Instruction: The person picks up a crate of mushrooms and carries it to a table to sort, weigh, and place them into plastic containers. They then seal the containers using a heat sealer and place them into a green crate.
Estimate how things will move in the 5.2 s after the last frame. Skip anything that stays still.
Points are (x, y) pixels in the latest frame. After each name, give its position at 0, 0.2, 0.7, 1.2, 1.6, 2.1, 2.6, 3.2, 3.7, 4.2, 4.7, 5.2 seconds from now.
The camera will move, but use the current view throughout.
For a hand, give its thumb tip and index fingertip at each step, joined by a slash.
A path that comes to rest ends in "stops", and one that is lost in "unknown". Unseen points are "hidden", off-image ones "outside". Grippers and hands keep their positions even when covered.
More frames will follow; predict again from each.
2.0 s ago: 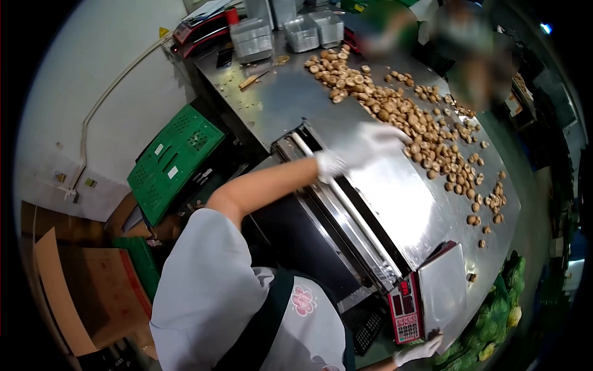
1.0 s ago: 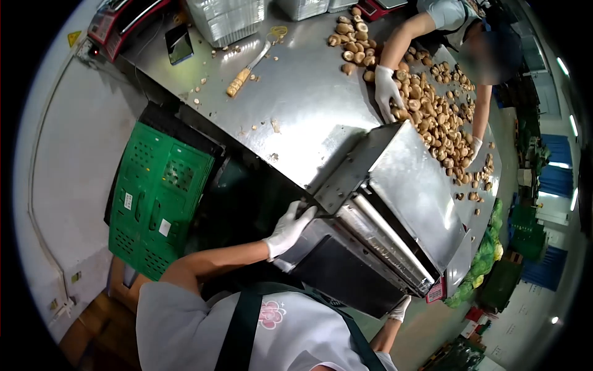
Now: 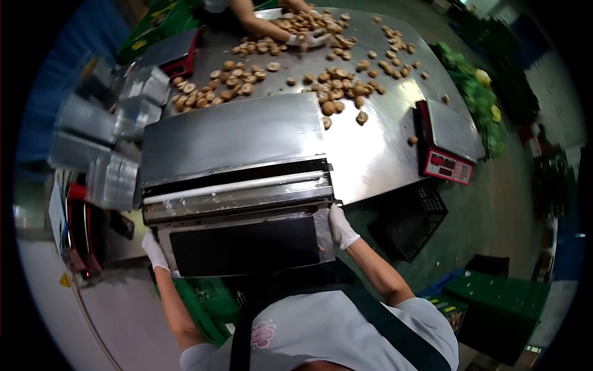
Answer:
pile of brown mushrooms: (338, 88) (338, 88) (338, 88) (333, 90) (306, 45) (337, 35) (364, 44) (352, 22) (360, 23) (352, 13) (305, 39) (311, 37)
left hand: (149, 229)/(156, 226) (139, 233)/(142, 229) (373, 174)/(359, 166) (348, 105)/(317, 94) (315, 51)/(298, 42) (395, 100)/(395, 93) (380, 65)/(383, 60) (394, 56)/(395, 52) (361, 47)/(361, 45) (352, 37)/(351, 32) (352, 44)/(351, 42) (265, 44)/(261, 42)
right hand: (330, 198)/(315, 208) (349, 197)/(346, 204) (389, 135)/(404, 121) (355, 105)/(367, 86) (318, 47)/(324, 35) (452, 85)/(453, 89) (387, 43)/(381, 41) (424, 42)/(422, 42) (359, 29)/(354, 25) (398, 26)/(401, 27) (361, 29)/(360, 27) (330, 91)/(319, 88)

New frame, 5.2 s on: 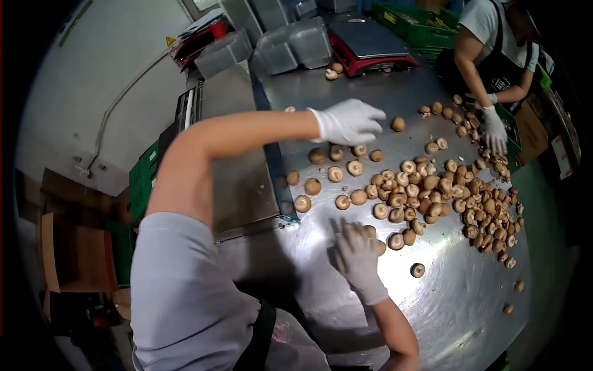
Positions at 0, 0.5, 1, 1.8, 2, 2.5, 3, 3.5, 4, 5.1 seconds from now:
pile of brown mushrooms: (426, 195) (431, 183) (450, 185) stops
wooden-handled knife: hidden hidden hidden hidden hidden (228, 104) (228, 104) (209, 92) (211, 85) (157, 151)
left hand: (361, 128)/(367, 122) (150, 122)/(153, 114) (110, 183)/(110, 175) (137, 196)/(140, 193) (158, 163)/(162, 159) (170, 119)/(173, 116) (211, 110)/(215, 107) (194, 100)/(199, 93) (195, 93)/(201, 89) (152, 117)/(161, 108)
right hand: (338, 246)/(336, 229) (352, 129)/(354, 116) (311, 108)/(316, 103) (345, 219)/(355, 216) (318, 275)/(325, 278) (241, 313)/(251, 316) (219, 310)/(222, 313) (186, 300)/(191, 305) (181, 284)/(189, 289) (150, 138)/(160, 140)

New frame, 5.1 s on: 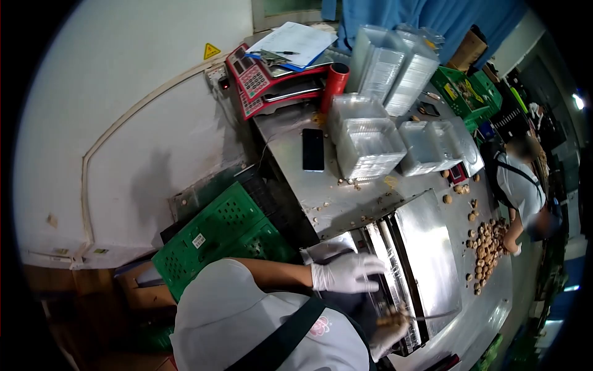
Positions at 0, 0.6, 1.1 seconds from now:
left hand: (374, 283)/(383, 269) (340, 232)/(337, 231) (340, 234)/(339, 227)
right hand: (413, 316)/(402, 307) (394, 352)/(390, 348) (392, 351)/(389, 346)

